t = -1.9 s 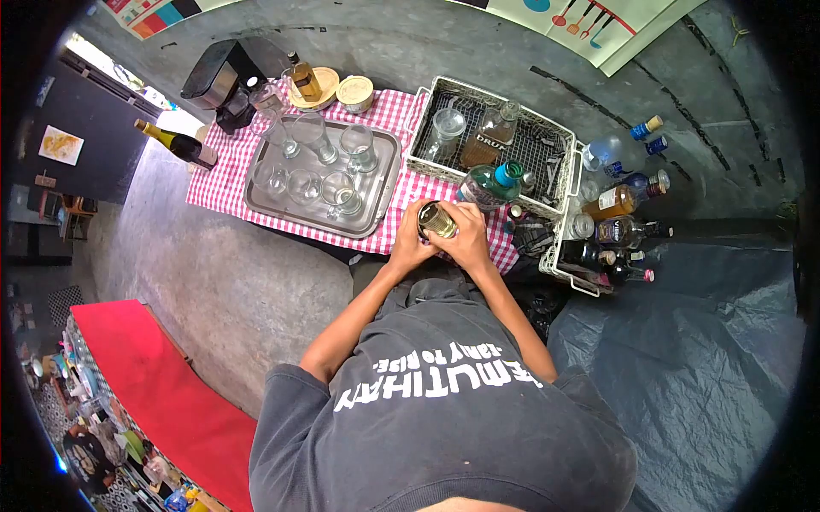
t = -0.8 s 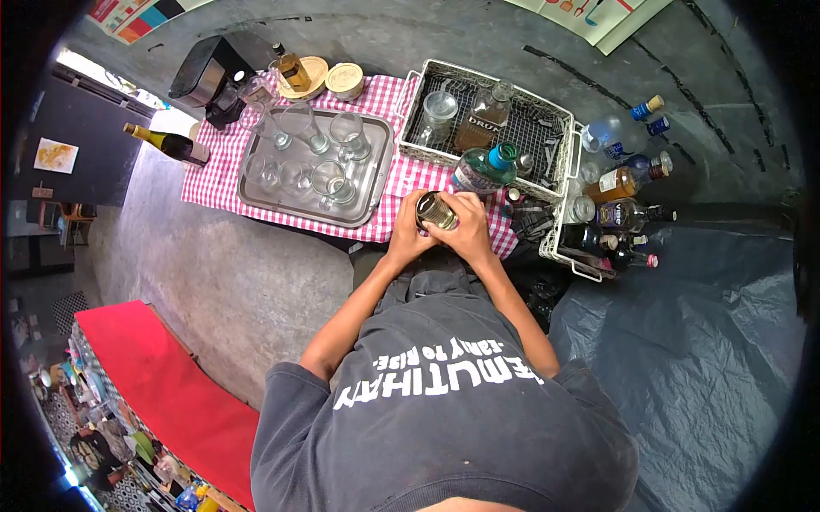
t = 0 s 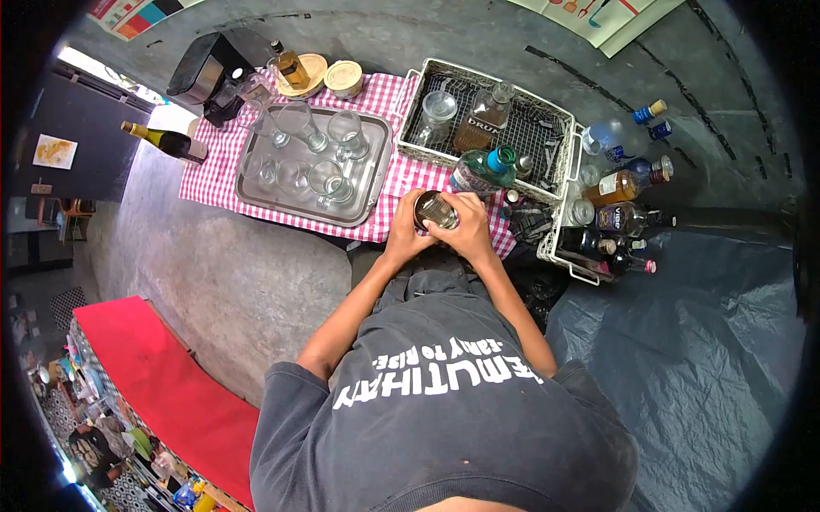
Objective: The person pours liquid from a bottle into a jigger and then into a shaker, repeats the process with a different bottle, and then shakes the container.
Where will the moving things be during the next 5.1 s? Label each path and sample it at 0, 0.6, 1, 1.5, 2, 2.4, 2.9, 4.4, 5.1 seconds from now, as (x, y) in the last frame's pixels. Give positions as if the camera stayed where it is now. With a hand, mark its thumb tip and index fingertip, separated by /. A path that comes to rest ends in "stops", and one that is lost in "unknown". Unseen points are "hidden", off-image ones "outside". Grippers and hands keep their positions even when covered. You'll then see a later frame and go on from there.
clear shot glass: (439, 214) (445, 211) (441, 207) (437, 198) (455, 203) (455, 203) (450, 205) (440, 196) (440, 191)
steel shaker cup: (427, 212) (425, 207) (419, 208) (412, 189) (412, 172) stops
left hand: (439, 229)/(422, 189) (439, 225)/(416, 185) (431, 228)/(408, 187) (420, 208)/(405, 168) (420, 190)/(408, 152) (418, 193)/(411, 154) (421, 192)/(411, 154) (417, 193)/(411, 153) (420, 194)/(404, 147)
right hand: (429, 225)/(442, 196) (437, 223)/(452, 209) (435, 216)/(447, 216) (426, 216)/(445, 202) (436, 216)/(460, 205) (436, 217)/(459, 208) (432, 215)/(455, 205) (431, 202)/(453, 194) (431, 214)/(454, 208)

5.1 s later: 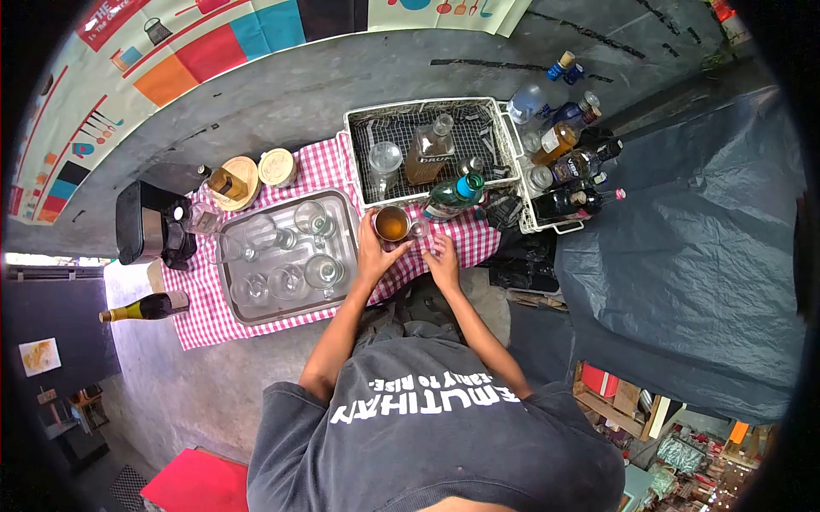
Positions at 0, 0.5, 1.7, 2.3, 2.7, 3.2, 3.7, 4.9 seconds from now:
domed steel shaker lid: (471, 166) (471, 166) (472, 167) (498, 142) (544, 159) (509, 220) (444, 259) (436, 261)
left hand: (407, 242)/(372, 209) (438, 260)/(434, 239) (478, 171)/(461, 167) (513, 144)/(491, 133) (555, 164)/(535, 141) (503, 231)/(492, 215) (439, 252)/(434, 241) (399, 248)/(364, 221)
right hand: (421, 251)/(436, 234) (469, 241)/(474, 232) (480, 174)/(469, 156) (508, 159)/(501, 129) (547, 186)/(545, 143) (512, 238)/(507, 210) (448, 250)/(446, 252) (446, 242)/(437, 241)

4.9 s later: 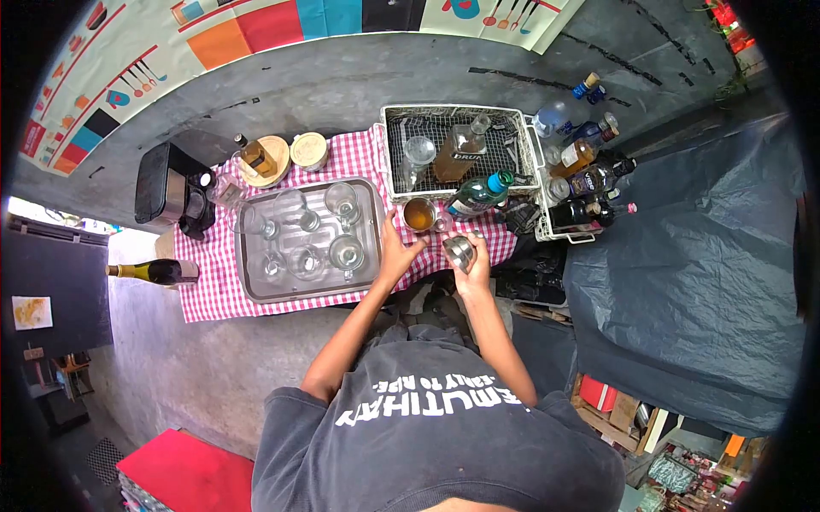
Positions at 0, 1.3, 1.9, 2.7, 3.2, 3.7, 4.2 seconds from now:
steel shaker cup: (419, 215) (410, 224) (415, 242) (416, 252) (417, 244) (420, 244) (425, 252)
domed steel shaker lid: (460, 252) (458, 254) (454, 235) (428, 235) (431, 224) (434, 226) (455, 228)
left hand: (424, 238)/(393, 209) (424, 237)/(399, 211) (425, 265)/(404, 222) (436, 272)/(415, 217) (445, 261)/(420, 204) (449, 266)/(422, 209) (432, 243)/(431, 215)
right hand: (471, 235)/(462, 233) (472, 234)/(462, 235) (459, 226)/(460, 214) (419, 229)/(428, 214) (417, 214)/(428, 202) (419, 216)/(429, 206) (449, 212)/(457, 203)

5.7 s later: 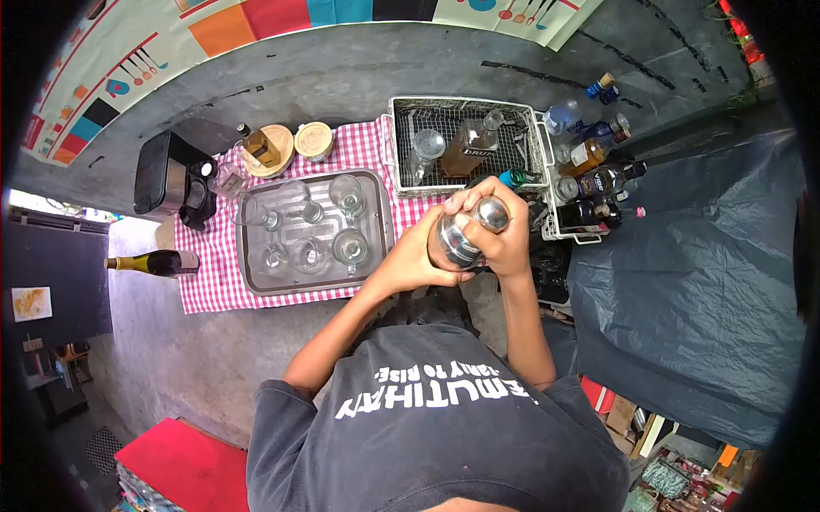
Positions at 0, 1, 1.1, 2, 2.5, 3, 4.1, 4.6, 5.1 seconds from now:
steel shaker cup: (447, 248) (447, 247) (449, 248) (437, 233) (436, 242) (443, 250) (452, 293) (496, 283) (471, 282)
domed steel shaker lid: (470, 230) (471, 229) (470, 230) (454, 201) (448, 202) (459, 211) (455, 247) (515, 238) (476, 250)
left hand: (469, 277)/(458, 210) (473, 274)/(455, 219) (475, 275)/(456, 218) (454, 259)/(429, 177) (451, 266)/(419, 173) (461, 273)/(437, 184) (443, 260)/(444, 239) (470, 268)/(457, 216) (440, 249)/(452, 225)
right hand: (464, 217)/(472, 206) (464, 215)/(473, 203) (477, 214)/(470, 207) (429, 241)/(465, 163) (432, 265)/(458, 160) (444, 252)/(472, 175) (456, 257)/(454, 230) (501, 271)/(520, 204) (460, 286)/(481, 224)

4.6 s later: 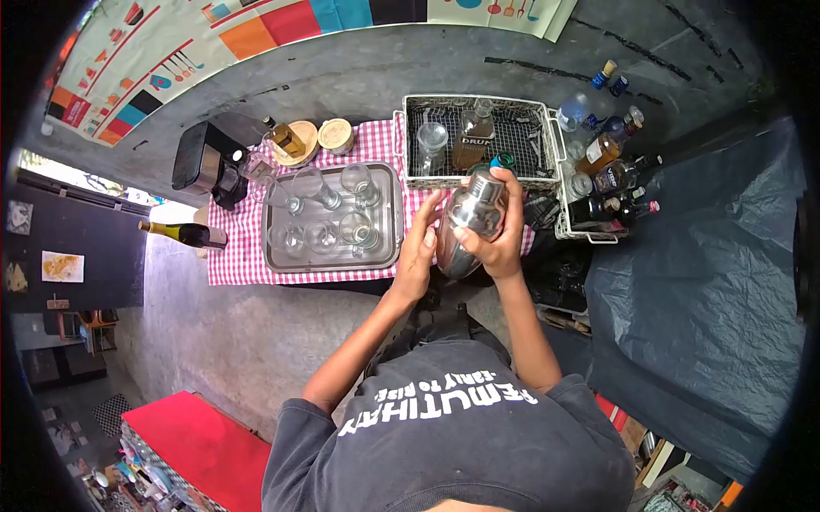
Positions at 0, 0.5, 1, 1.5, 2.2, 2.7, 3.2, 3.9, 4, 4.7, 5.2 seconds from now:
steel shaker cup: (459, 250) (448, 256) (461, 244) (473, 236) (450, 224) (439, 218) (466, 224) (463, 232) (462, 225) (446, 220) (406, 217)
domed steel shaker lid: (478, 205) (453, 224) (475, 211) (489, 204) (468, 197) (450, 197) (478, 200) (469, 215) (469, 206) (456, 203) (426, 213)
left hand: (432, 232)/(432, 189) (418, 222)/(437, 204) (414, 211)/(447, 205) (400, 201)/(445, 194) (452, 257)/(445, 196) (450, 240)/(426, 178) (399, 196)/(400, 161) (408, 201)/(439, 198) (413, 207)/(439, 202) (404, 209)/(430, 207) (389, 196)/(423, 204)
right hand: (461, 235)/(487, 173) (432, 256)/(454, 197) (452, 245)/(484, 182) (470, 238)/(504, 171) (444, 228)/(477, 168) (422, 241)/(455, 162) (455, 241)/(471, 185) (450, 250)/(471, 188) (444, 242)/(470, 183) (430, 233)/(461, 184) (392, 242)/(434, 183)

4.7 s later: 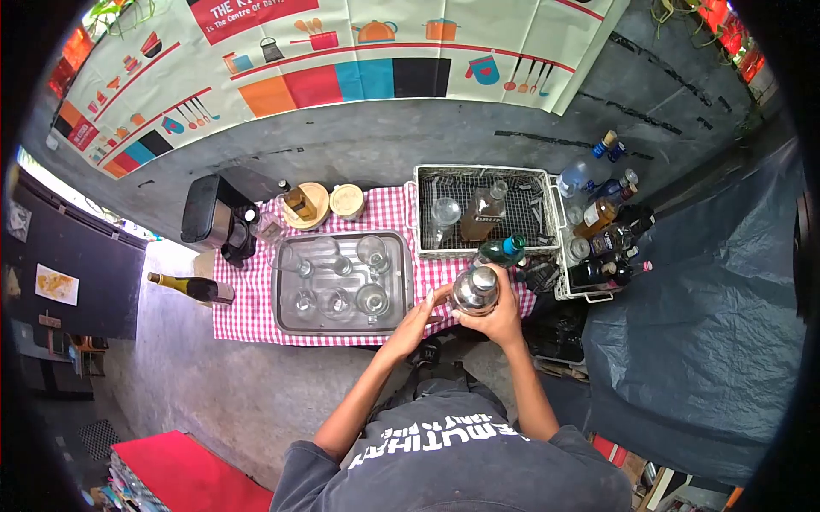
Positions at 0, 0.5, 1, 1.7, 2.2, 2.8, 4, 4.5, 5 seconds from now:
steel shaker cup: (468, 302) (437, 306) (460, 314) (460, 315) (457, 312) (452, 307) (444, 313) (441, 325) (435, 311)
domed steel shaker lid: (477, 287) (455, 303) (478, 309) (480, 312) (477, 308) (474, 301) (455, 299) (456, 316) (452, 304)
left hand: (429, 293)/(449, 287) (416, 281)/(443, 285) (428, 273)/(457, 289) (430, 269)/(459, 285) (429, 278)/(456, 293) (429, 284)/(449, 300) (432, 282)/(451, 296) (442, 303)/(460, 298) (421, 265)/(451, 287)
right hand: (453, 315)/(480, 269) (424, 328)/(463, 276) (445, 331)/(486, 286) (445, 334)/(485, 291) (440, 328)/(484, 286) (439, 319)/(479, 286) (420, 323)/(459, 285) (421, 330)/(465, 298) (418, 322)/(463, 287)

